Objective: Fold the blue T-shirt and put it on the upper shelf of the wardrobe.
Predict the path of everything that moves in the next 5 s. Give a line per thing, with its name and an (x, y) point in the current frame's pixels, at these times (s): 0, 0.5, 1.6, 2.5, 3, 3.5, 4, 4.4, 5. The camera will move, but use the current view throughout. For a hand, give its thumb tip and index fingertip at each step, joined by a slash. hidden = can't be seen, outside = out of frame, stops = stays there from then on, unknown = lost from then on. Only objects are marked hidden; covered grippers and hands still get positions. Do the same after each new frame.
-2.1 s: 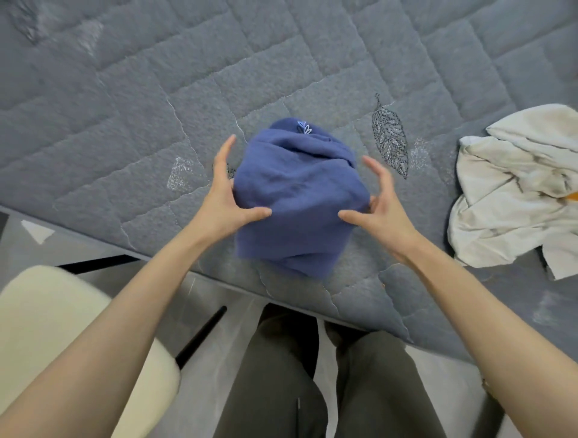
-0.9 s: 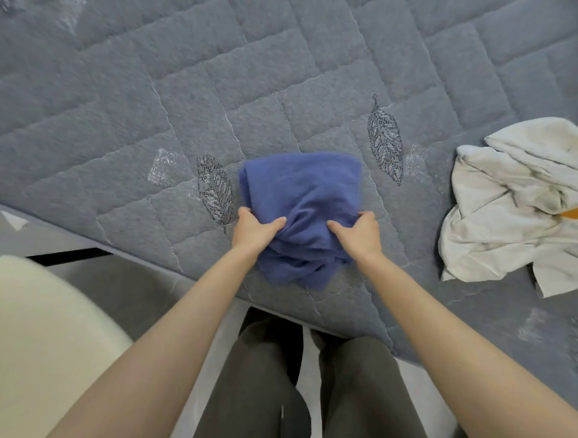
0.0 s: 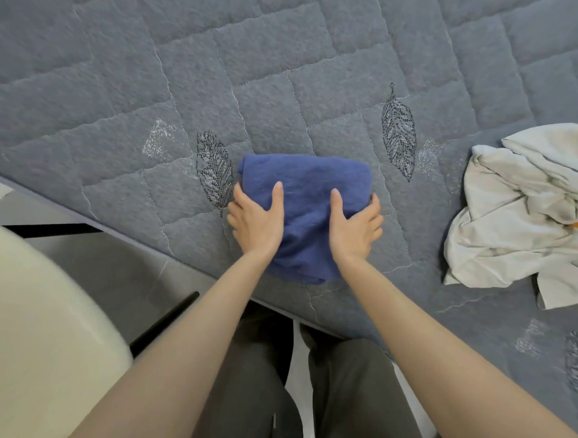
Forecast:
blue T-shirt: (305, 215) (300, 228) hidden hidden hidden hidden hidden hidden hidden
left hand: (279, 184)/(237, 187) (262, 210)/(255, 214) unknown
right hand: (333, 190)/(372, 196) (323, 208)/(328, 207) unknown

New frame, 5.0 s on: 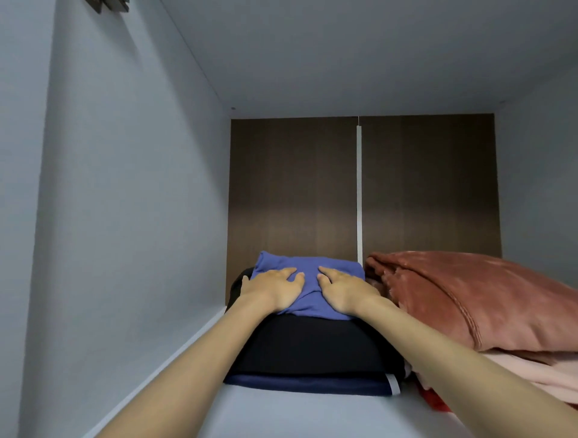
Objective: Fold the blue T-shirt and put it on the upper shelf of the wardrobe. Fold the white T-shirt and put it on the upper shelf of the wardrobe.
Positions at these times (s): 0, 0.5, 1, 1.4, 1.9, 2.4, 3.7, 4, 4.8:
left hand: (299, 272)/(293, 267) (296, 248)/(296, 224) (389, 347)/(378, 281) unknown
right hand: (319, 272)/(319, 265) (339, 237)/(327, 215) (506, 355)/(461, 320) unknown

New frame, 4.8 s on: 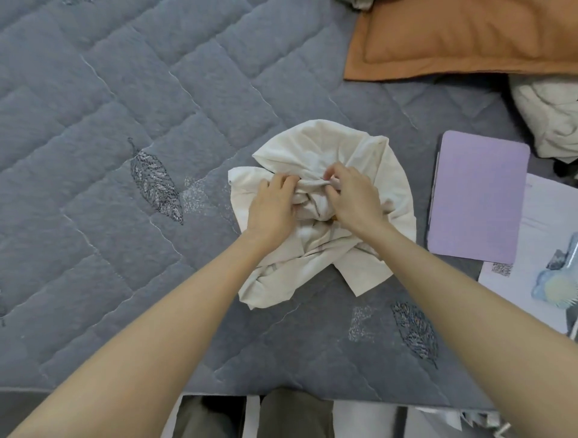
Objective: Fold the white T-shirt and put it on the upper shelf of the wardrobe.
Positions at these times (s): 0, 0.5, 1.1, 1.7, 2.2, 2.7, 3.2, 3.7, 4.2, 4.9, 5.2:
white printed T-shirt: (321, 210) (311, 233) (283, 344) (155, 418) outside hidden (19, 241) (180, 244) (182, 234) (184, 210) (185, 212)
left hand: (288, 200)/(294, 178) (170, 251)/(192, 238) outside outside unknown
right hand: (330, 184)/(327, 176) (361, 215)/(352, 185) (429, 388)/(429, 376) outside unknown

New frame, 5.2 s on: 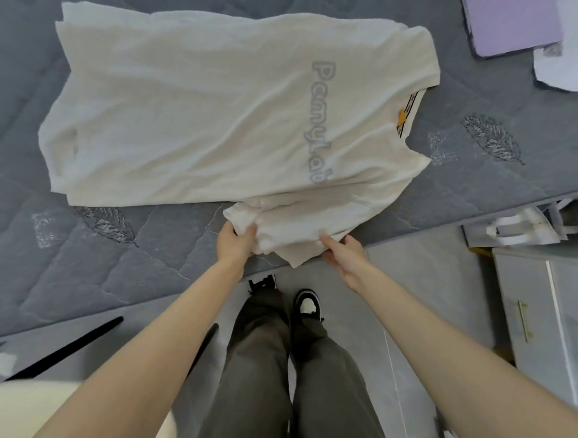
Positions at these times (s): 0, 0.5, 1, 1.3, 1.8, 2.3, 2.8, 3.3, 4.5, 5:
white printed T-shirt: (242, 117) (247, 131) (234, 121) (228, 119) (228, 119) (251, 116) (237, 119) (243, 109) (233, 125) (224, 113)
left hand: (252, 225)/(248, 221) (257, 314)/(250, 302) (223, 196)/(234, 187) (223, 155)/(222, 134) (261, 67)/(262, 50) (306, 24)/(306, 4) (306, 53)/(292, 33) outside (307, 128)/(317, 115) (360, 179)/(339, 145)
right hand: (320, 236)/(324, 235) (343, 306)/(337, 301) (376, 207)/(359, 204) (360, 162)/(356, 153) (366, 84)/(361, 70) (372, 44)/(367, 40) (360, 59)/(365, 49) outside (376, 108)/(365, 97) (399, 108)/(396, 85)

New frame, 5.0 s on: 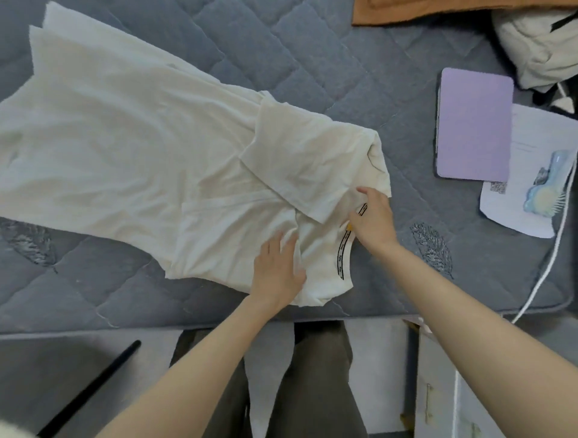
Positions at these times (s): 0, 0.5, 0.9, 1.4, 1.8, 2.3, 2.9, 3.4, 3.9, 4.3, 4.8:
white printed T-shirt: (190, 163) (205, 183) (218, 181) (234, 186) (235, 188) (228, 186) (273, 191) (221, 182) (225, 185) (239, 188) (331, 199)
left hand: (303, 266)/(293, 227) (300, 249)/(279, 229) (291, 290)/(282, 264) (317, 310)/(304, 297) (340, 285)/(314, 261) (315, 291)/(313, 255) (375, 266)/(378, 251) (232, 250)/(199, 240) (315, 261)/(292, 226) (315, 283)/(308, 237) (405, 284)/(404, 247)
right hand: (355, 211)/(358, 187) (346, 193)/(343, 193) (300, 210)/(285, 211) (331, 227)/(319, 231) (357, 187)/(382, 161) (343, 173)/(345, 167) (419, 169)/(422, 161) (314, 127)/(307, 119) (331, 155)/(337, 158) (351, 151)/(349, 147) (459, 156)/(455, 149)

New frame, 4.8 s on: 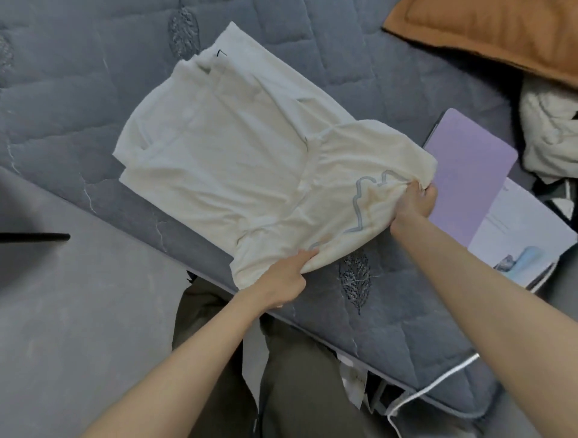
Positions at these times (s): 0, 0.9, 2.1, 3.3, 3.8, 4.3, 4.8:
white printed T-shirt: (275, 167) (211, 115) (212, 113) (236, 160) (233, 156) (234, 159) (175, 159)
left hand: (292, 276)/(316, 245) (118, 138)/(137, 136) (168, 95)/(173, 70) (201, 154)/(189, 126) (208, 120)/(181, 90) (208, 119)/(197, 108) (99, 118)/(90, 109)
right hand: (415, 184)/(417, 179) (222, 32)/(227, 28) (251, 146)/(311, 136) (251, 190)/(267, 195) (271, 185)/(287, 189) (263, 163)/(285, 178) (224, 129)/(258, 113)

